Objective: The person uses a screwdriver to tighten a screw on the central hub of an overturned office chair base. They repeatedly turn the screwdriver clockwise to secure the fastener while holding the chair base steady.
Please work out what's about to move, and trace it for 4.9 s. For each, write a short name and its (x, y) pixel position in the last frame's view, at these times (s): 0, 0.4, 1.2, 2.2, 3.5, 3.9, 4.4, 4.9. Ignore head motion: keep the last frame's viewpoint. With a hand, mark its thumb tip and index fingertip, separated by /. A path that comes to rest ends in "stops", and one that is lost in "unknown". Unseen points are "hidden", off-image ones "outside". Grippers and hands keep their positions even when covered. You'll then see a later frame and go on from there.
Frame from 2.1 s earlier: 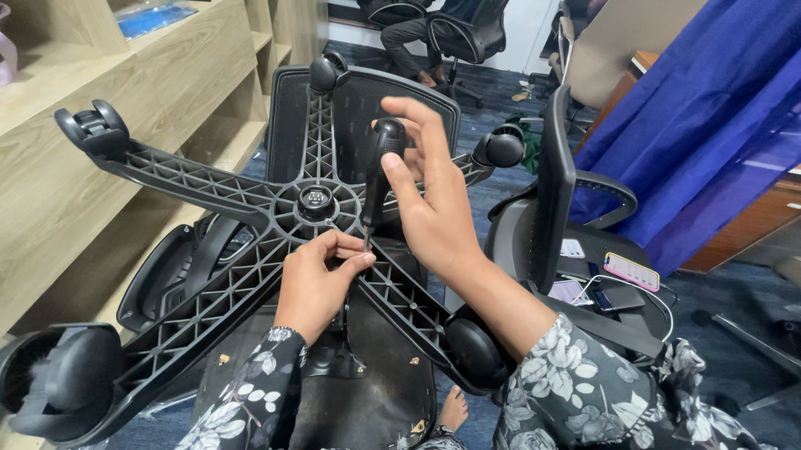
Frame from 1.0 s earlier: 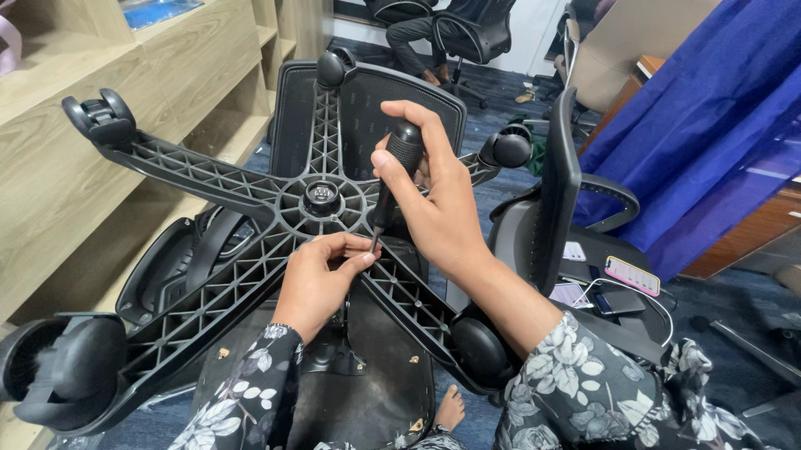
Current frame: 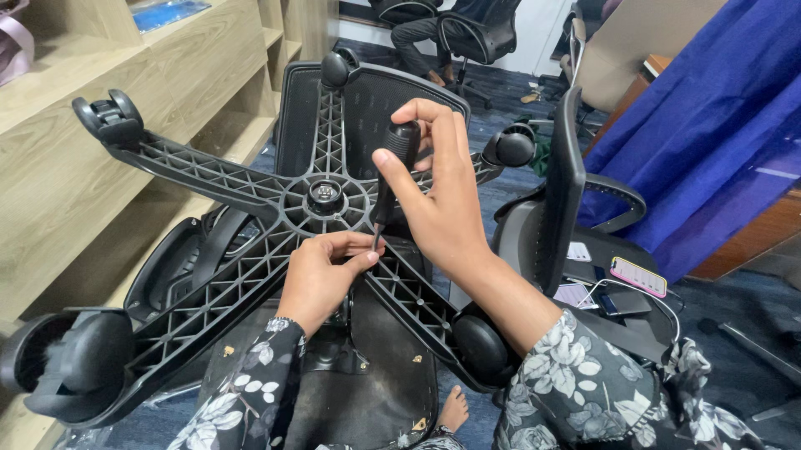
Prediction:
black-handled screwdriver: (389, 188) (390, 184) (387, 186) (399, 199) (389, 182) (373, 181) (378, 181) (384, 190)
left hand: (374, 257)/(379, 243) (378, 258)/(367, 245) (380, 252)/(362, 245) (379, 261)/(368, 246) (377, 255)/(369, 247) (383, 258)/(359, 256) (380, 256)/(363, 249) (380, 259)/(374, 250)
right hand: (380, 156)/(399, 116) (373, 162)/(400, 110) (380, 165)/(399, 124) (390, 155)/(411, 114) (390, 161)/(409, 116) (391, 177)/(383, 106) (390, 158)/(392, 104) (373, 162)/(383, 121)

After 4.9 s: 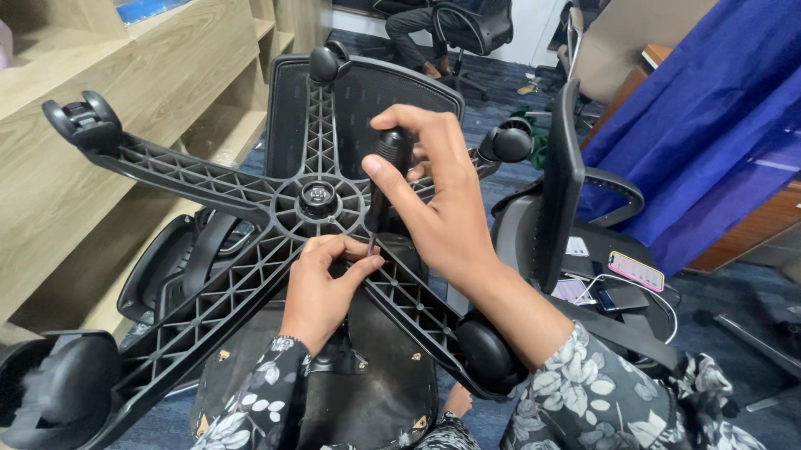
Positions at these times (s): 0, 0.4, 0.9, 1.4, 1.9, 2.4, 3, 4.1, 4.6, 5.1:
black-handled screwdriver: (382, 193) (379, 199) (382, 182) (400, 192) (401, 191) (377, 180) (381, 182) (391, 174) (384, 177) (383, 182)
left hand: (378, 262)/(371, 253) (384, 265)/(360, 265) (373, 259)/(387, 244) (380, 263)/(369, 254) (383, 257)/(367, 253) (372, 243)/(374, 238) (388, 249)/(369, 238) (384, 204)/(375, 174) (385, 206)/(375, 140) (383, 216)/(375, 179)
right hand: (370, 166)/(380, 122) (357, 181)/(371, 142) (383, 168)/(382, 90) (374, 159)/(394, 131) (383, 156)/(407, 130) (378, 161)/(399, 105) (376, 170)/(385, 105) (392, 157)/(394, 111) (395, 165)/(394, 97) (368, 173)/(379, 111)

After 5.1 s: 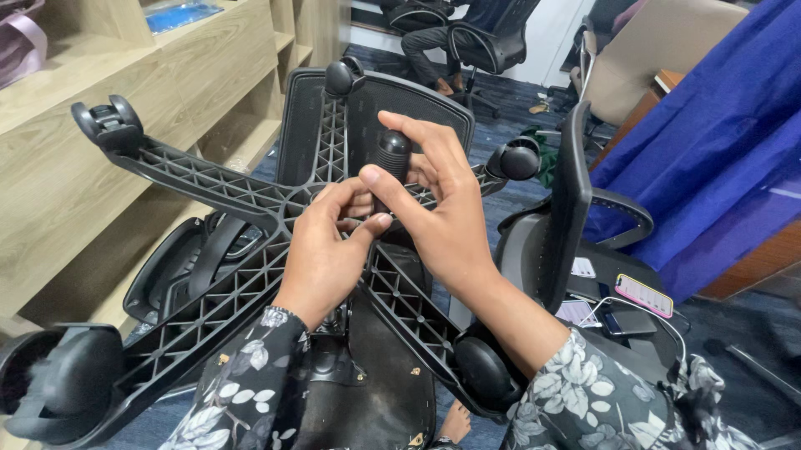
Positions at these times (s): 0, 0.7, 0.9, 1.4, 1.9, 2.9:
left hand: (386, 221)/(380, 185) (387, 219)/(379, 180) (403, 220)/(393, 187) (388, 210)/(378, 136) (403, 219)/(379, 195) (387, 219)/(388, 177)
right hand: (372, 178)/(385, 119) (389, 166)/(386, 119) (377, 176)/(392, 123) (389, 165)/(377, 110) (372, 181)/(402, 138) (402, 165)/(397, 129)

